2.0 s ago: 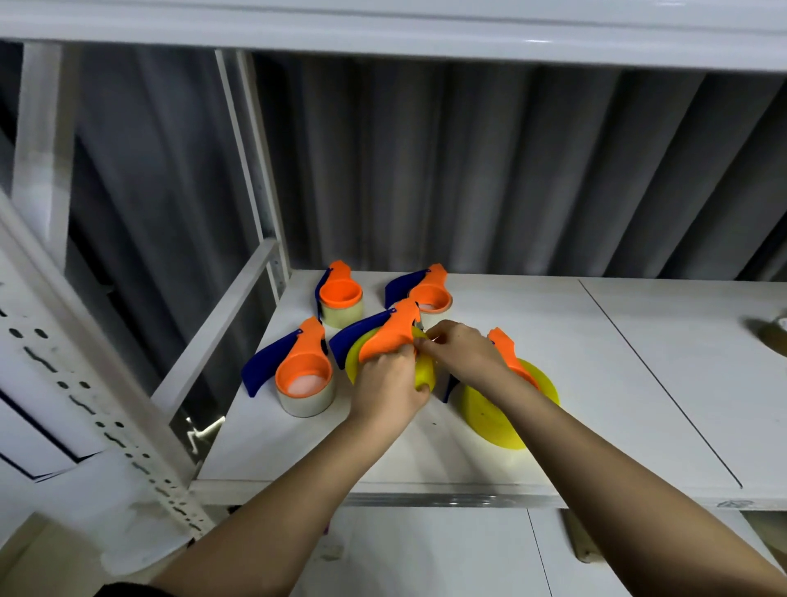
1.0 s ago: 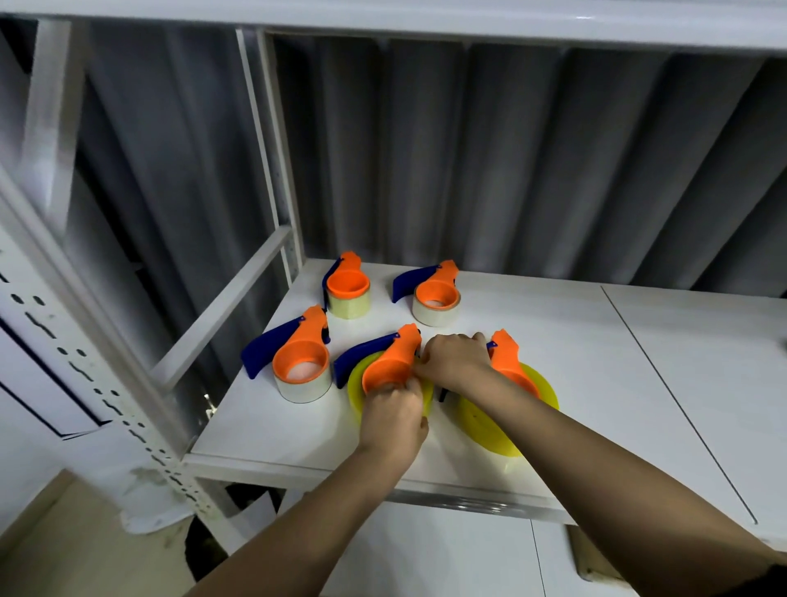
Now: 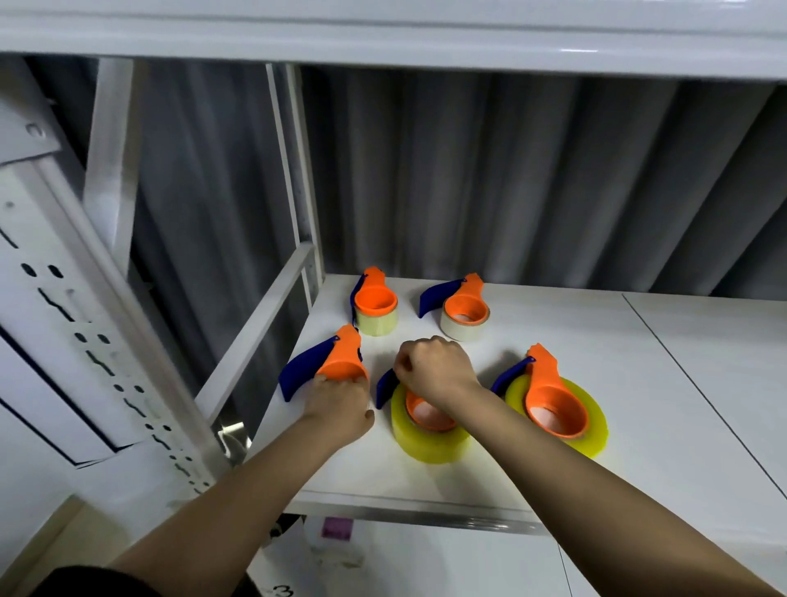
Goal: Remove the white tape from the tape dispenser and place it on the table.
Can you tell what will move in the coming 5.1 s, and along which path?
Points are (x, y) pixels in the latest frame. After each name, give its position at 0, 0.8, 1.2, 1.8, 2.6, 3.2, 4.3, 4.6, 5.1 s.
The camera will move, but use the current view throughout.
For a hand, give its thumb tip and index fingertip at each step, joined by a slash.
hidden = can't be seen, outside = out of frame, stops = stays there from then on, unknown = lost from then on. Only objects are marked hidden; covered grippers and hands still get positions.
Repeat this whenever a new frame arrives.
orange and blue tape dispenser: (334, 361) (394, 318) (422, 310) (434, 303) (451, 293) (455, 296) (437, 304) (446, 285) (427, 310)
white tape roll: (337, 391) (391, 344) (413, 344) (420, 337) (435, 326) (450, 326) (452, 334) (454, 325) (453, 334)
left hand: (373, 394)/(361, 374) (392, 335)/(404, 318) (396, 306)/(425, 315) (405, 309)/(441, 305) (407, 293)/(459, 297) (421, 293)/(460, 293) (423, 302)/(441, 308) (426, 310)/(445, 308) (410, 298)/(424, 298)
right hand: (401, 355)/(404, 356) (384, 364)/(407, 307) (403, 362)/(438, 296) (429, 341)/(453, 290) (431, 335)/(465, 278) (461, 322)/(476, 278) (460, 322)/(465, 282) (463, 318)/(456, 295) (451, 308)/(448, 293)

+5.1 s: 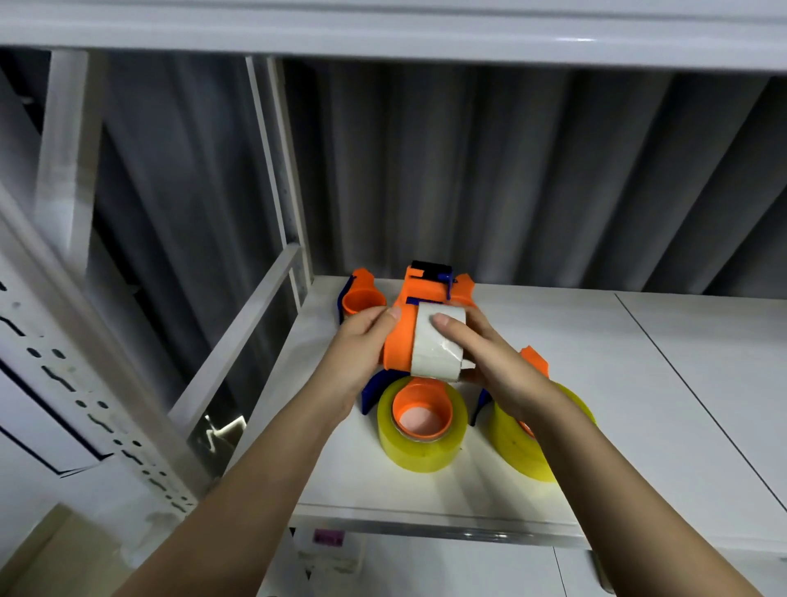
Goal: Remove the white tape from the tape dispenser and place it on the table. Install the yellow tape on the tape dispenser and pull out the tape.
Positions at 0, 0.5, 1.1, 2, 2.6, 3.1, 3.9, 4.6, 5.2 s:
orange and blue tape dispenser: (412, 315) (379, 335) (309, 380) (320, 408) (332, 408) (332, 408) (332, 408) hidden hidden
white tape roll: (438, 341) (416, 333) (385, 356) (384, 371) (473, 321) (616, 338) (772, 356) outside outside
left hand: (394, 303)/(408, 303) (370, 313)/(369, 302) (297, 355)/(296, 349) (308, 387)/(294, 374) (412, 318)/(406, 293) (537, 326)/(526, 301) (685, 345)/(666, 320) outside outside
right hand: (435, 314)/(434, 298) (410, 326)/(417, 284) (364, 355)/(393, 312) (362, 372)/(390, 326) (452, 319)/(474, 282) (592, 340)/(607, 296) (744, 354)/(766, 316) outside outside

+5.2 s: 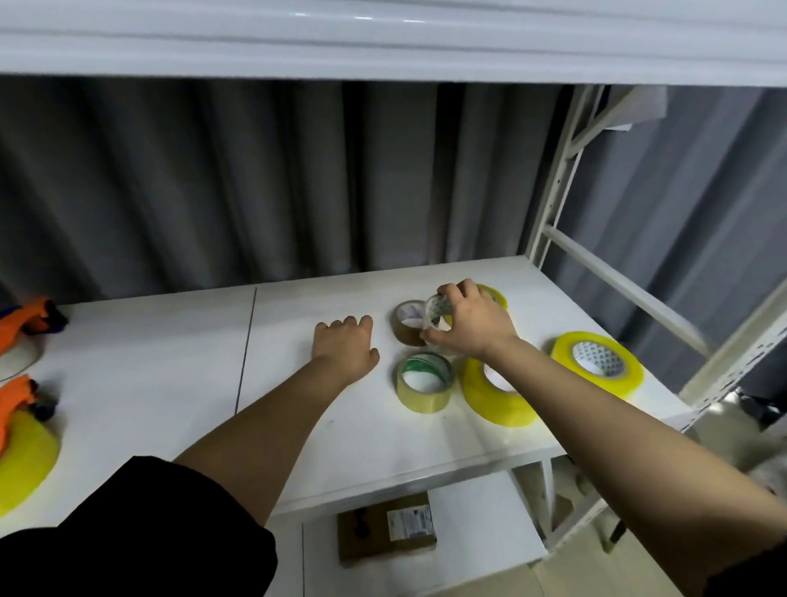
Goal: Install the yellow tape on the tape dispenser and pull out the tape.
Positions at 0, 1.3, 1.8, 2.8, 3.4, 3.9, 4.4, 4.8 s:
white tape roll: (441, 321) (551, 320) (556, 322) (511, 360) (512, 370) (525, 376) stops
yellow tape roll: (498, 388) (501, 378) (491, 377) (486, 329) (489, 338) (522, 330) (530, 339) (510, 333)
left hand: (374, 342)/(364, 322) (561, 385)/(527, 376) (551, 394)/(522, 369) (516, 334)/(523, 321) (518, 341)/(521, 326) (566, 357)/(558, 332) (570, 331)/(558, 332) (546, 348)/(533, 342)
right hand: (420, 329)/(441, 287) (547, 327)/(549, 287) (553, 327)/(556, 289) (512, 376)/(506, 328) (514, 362)/(507, 323) (560, 312)/(535, 324) (570, 330)/(549, 327) (541, 331)/(526, 322)

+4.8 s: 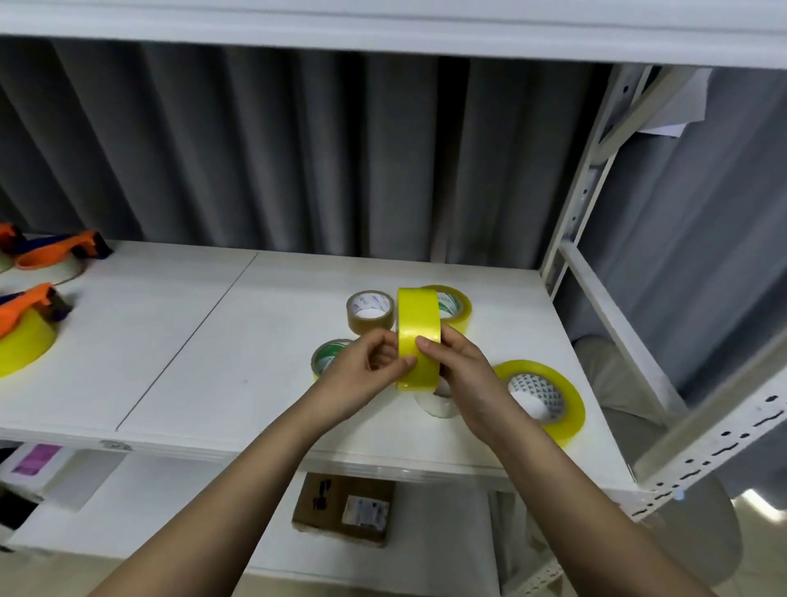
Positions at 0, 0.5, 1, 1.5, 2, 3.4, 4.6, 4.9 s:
yellow tape roll: (418, 338) (309, 326) (221, 320) (92, 301) (18, 293) outside outside outside
left hand: (416, 357)/(411, 349) (255, 312)/(253, 299) (192, 324)/(188, 310) (70, 309)/(73, 294) outside/(7, 276) outside outside outside
right hand: (416, 338)/(407, 326) (309, 319)/(303, 311) (215, 307)/(211, 306) (77, 287)/(92, 291) outside/(27, 287) outside outside outside

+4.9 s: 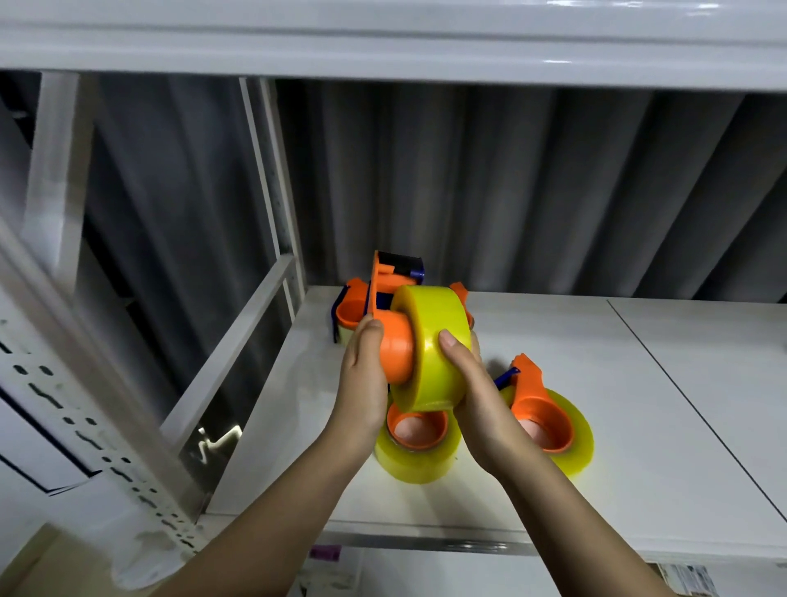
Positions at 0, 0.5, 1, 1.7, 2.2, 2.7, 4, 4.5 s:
orange and blue tape dispenser: (392, 327) (400, 309) (399, 314) (417, 325) (416, 324) (419, 333) (431, 334) (433, 333)
yellow tape roll: (430, 348) (430, 344) (423, 357) (421, 377) (418, 373) (420, 383) (424, 389) (423, 391)
left hand: (374, 316)/(390, 304) (405, 322)/(443, 315) (445, 334)/(429, 304) (443, 383)/(439, 339) (436, 369)/(437, 336) (443, 369)/(441, 347) (449, 377)/(443, 352) (437, 375)/(437, 355)
right hand: (430, 331)/(428, 309) (423, 340)/(425, 304) (419, 342)/(418, 311) (433, 362)/(436, 328) (442, 335)/(448, 336) (449, 320)/(453, 320) (471, 299)/(439, 295) (475, 292)/(447, 313)

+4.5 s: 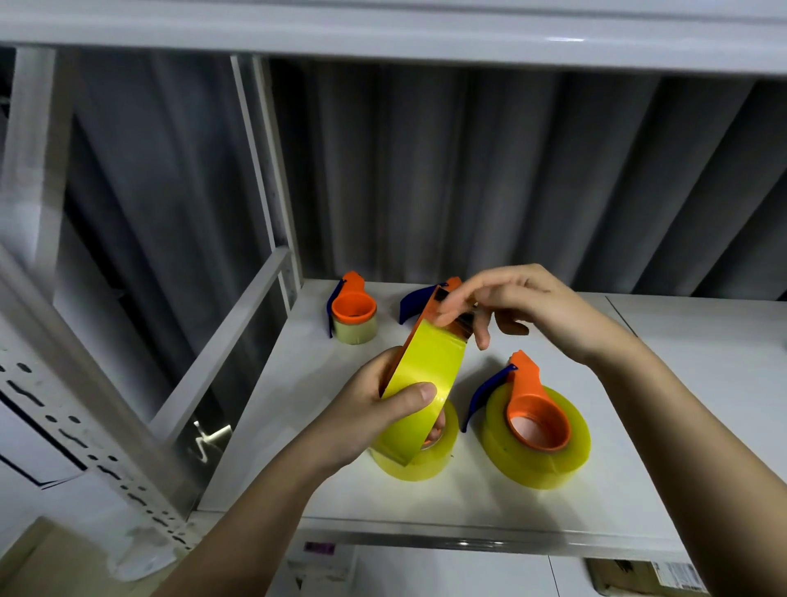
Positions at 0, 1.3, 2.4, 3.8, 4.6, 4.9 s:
yellow tape roll: (418, 390) (394, 385) (382, 382) (375, 394) (384, 389) (388, 394)
left hand: (432, 373)/(433, 354) (415, 362)/(411, 370) (395, 330)/(398, 355) (380, 331)/(394, 339) (391, 323)/(403, 348) (396, 333)/(408, 360)
right hand: (473, 289)/(443, 310) (415, 316)/(436, 322) (452, 270)/(469, 278) (446, 265)/(455, 274) (478, 292)/(488, 299) (486, 291)/(493, 297)

